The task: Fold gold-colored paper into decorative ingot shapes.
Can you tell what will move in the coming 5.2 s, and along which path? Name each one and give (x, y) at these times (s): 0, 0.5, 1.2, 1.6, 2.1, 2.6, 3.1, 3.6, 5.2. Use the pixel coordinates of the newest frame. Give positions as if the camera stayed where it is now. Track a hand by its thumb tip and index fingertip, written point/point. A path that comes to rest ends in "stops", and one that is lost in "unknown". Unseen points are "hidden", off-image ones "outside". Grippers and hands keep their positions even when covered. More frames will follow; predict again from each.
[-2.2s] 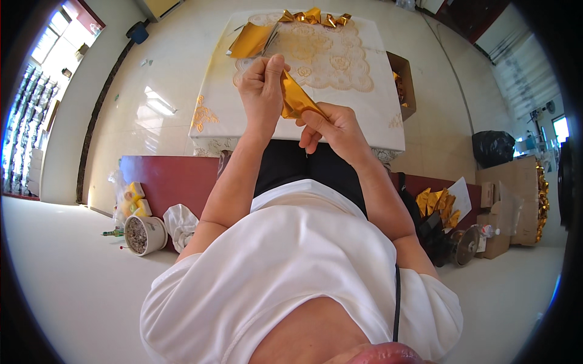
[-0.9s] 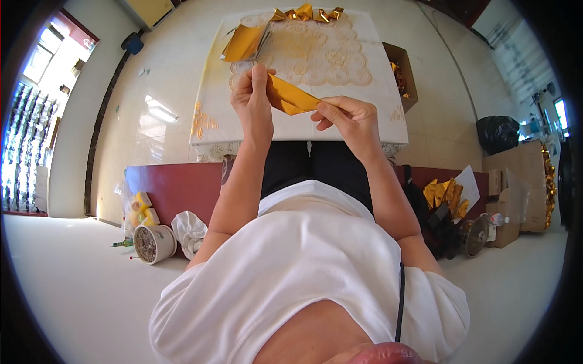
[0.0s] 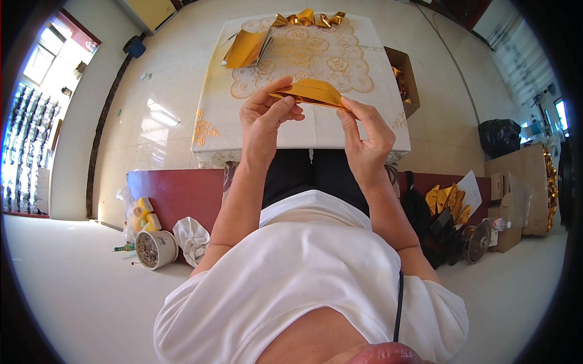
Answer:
gold paper ingot: (312, 92) (312, 93) (313, 92) (319, 104) (320, 114) (318, 117) (316, 118) (325, 96) (318, 116)
left hand: (286, 96)/(289, 80) (285, 99)/(283, 85) (282, 102)/(283, 87) (295, 102)/(296, 99) (297, 104)/(302, 97) (296, 106)/(301, 97) (295, 105)/(297, 96) (298, 110)/(300, 91) (301, 106)/(304, 98)
right hand: (341, 111)/(345, 100) (325, 106)/(337, 85) (341, 103)/(342, 89) (338, 101)/(338, 96) (337, 105)/(339, 91) (338, 106)/(342, 84) (337, 110)/(342, 89) (346, 108)/(351, 93) (334, 110)/(334, 102)

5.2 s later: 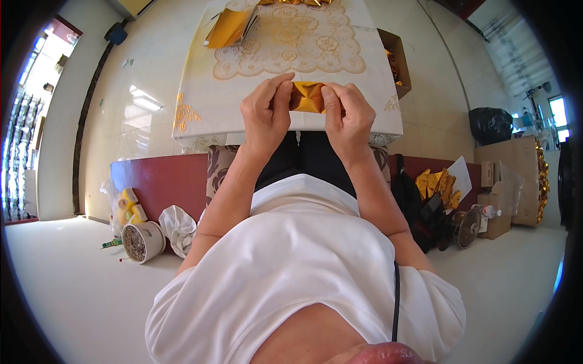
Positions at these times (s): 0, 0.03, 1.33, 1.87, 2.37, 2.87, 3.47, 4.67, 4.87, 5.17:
gold paper ingot: (308, 96) (306, 97) (313, 96) (311, 95) (313, 100) (312, 100) (308, 100) (304, 63) (311, 57) (359, 16)
left hand: (289, 86)/(292, 78) (288, 85)/(292, 77) (286, 84)/(277, 107) (286, 83)/(277, 106) (296, 83)/(283, 108) (294, 84)/(284, 107) (293, 85)/(282, 106) (290, 65)/(281, 81) (300, 67)/(290, 73) (288, 72)/(285, 74)
right hand: (325, 91)/(325, 82) (323, 93)/(323, 84) (342, 91)/(344, 72) (333, 92)/(343, 74) (333, 92)/(340, 71) (331, 92)/(335, 70) (327, 89)/(331, 69) (322, 71)/(327, 65) (328, 70)/(330, 68) (371, 30)/(372, 28)

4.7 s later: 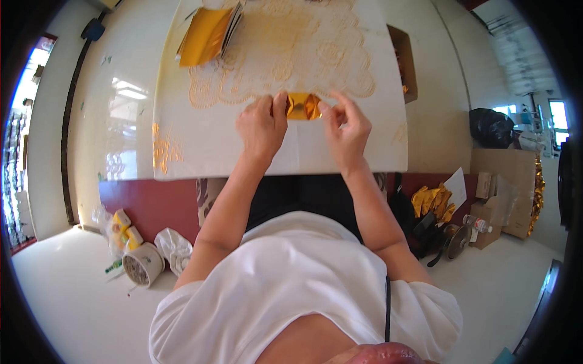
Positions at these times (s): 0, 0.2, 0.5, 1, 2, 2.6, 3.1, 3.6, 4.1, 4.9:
gold paper ingot: (302, 106) (311, 94) (369, 20) outside outside outside hidden hidden hidden hidden
gold paper sheet with white back: hidden hidden hidden hidden hidden (202, 34) (269, 95) (299, 112) (296, 116) (348, 67)
gold paper sheet with white back: (204, 36) (204, 36) (204, 36) (204, 36) (204, 36) (200, 35) (267, 94) (278, 100) (272, 101) (188, 93)
left hand: (283, 95)/(272, 113) (295, 94)/(282, 99) (280, 95)/(276, 96) (281, 102)/(279, 108) (226, 72)/(212, 53) (187, 53)/(190, 59) (259, 99)/(258, 95) (300, 138)/(297, 125) (293, 131)/(291, 124) (167, 116)/(169, 116)
right hand: (323, 105)/(330, 96) (330, 96)/(332, 93) (381, 35)/(381, 32) (374, 1)/(380, 1) (365, 122)/(364, 113) (363, 133)/(361, 128) (288, 122)/(298, 92) (312, 118)/(295, 101) (309, 119)/(293, 102) (330, 113)/(329, 90)

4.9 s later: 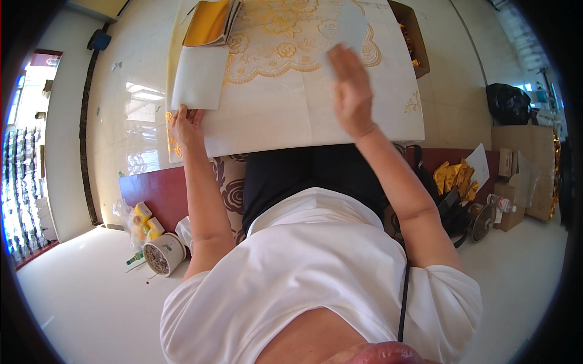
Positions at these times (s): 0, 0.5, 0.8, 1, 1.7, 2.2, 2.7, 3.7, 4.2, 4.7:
gold paper sheet with white back: (349, 32) (323, 86) (321, 98) (323, 99) (332, 81) (324, 109) (322, 102) stops
left hand: (179, 102)/(182, 102) (228, 110)/(216, 96) (298, 130)/(310, 109) (292, 131)/(305, 115) (309, 156)/(305, 115) (262, 147)/(243, 116) (300, 131)/(301, 128) (308, 108)/(305, 94) (337, 134)/(328, 103) unknown
right hand: (338, 80)/(332, 55) (321, 117)/(320, 106) (325, 131)/(319, 117) (333, 129)/(324, 116) (351, 109)/(344, 98) (348, 130)/(341, 121) (345, 131)/(344, 122) (342, 98)/(351, 80) stops

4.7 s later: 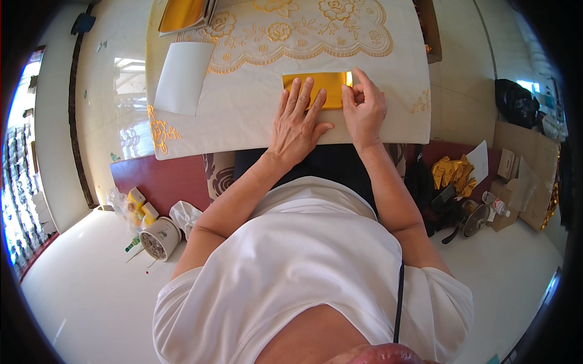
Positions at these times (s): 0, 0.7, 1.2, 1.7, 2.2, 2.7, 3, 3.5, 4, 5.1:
gold paper sheet with white back: (318, 91) (317, 90) (314, 80) (315, 77) (317, 72) (315, 72) (318, 71) (317, 77) (317, 77) (322, 75)
right hand: (345, 89)/(354, 71) (343, 89)/(356, 71) (331, 86)/(335, 72) (324, 86)/(328, 74) (315, 80)/(328, 64) (333, 82)/(349, 63) (340, 81)/(355, 64) (324, 106)/(327, 88) (342, 106)/(348, 89) (347, 102)/(351, 89)

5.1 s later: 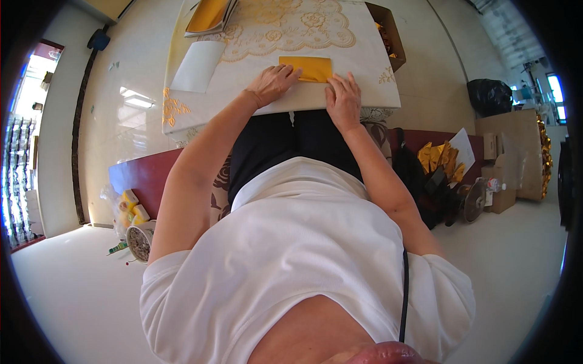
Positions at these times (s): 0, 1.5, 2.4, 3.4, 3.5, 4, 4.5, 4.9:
gold paper sheet with white back: (305, 69) (265, 92) stops
left hand: (292, 81)/(298, 70) (253, 100)/(242, 104) (254, 101)/(252, 89) (259, 126)/(255, 98) (255, 127)/(251, 99) (263, 115)/(256, 94) (260, 118)/(259, 100) (257, 118)/(261, 101)
right hand: (327, 90)/(329, 79) (283, 91)/(293, 90) (284, 93)/(292, 82) (278, 118)/(275, 93) (284, 115)/(280, 91) (280, 114)/(281, 87) (280, 116)/(277, 92) (280, 115)/(272, 94)

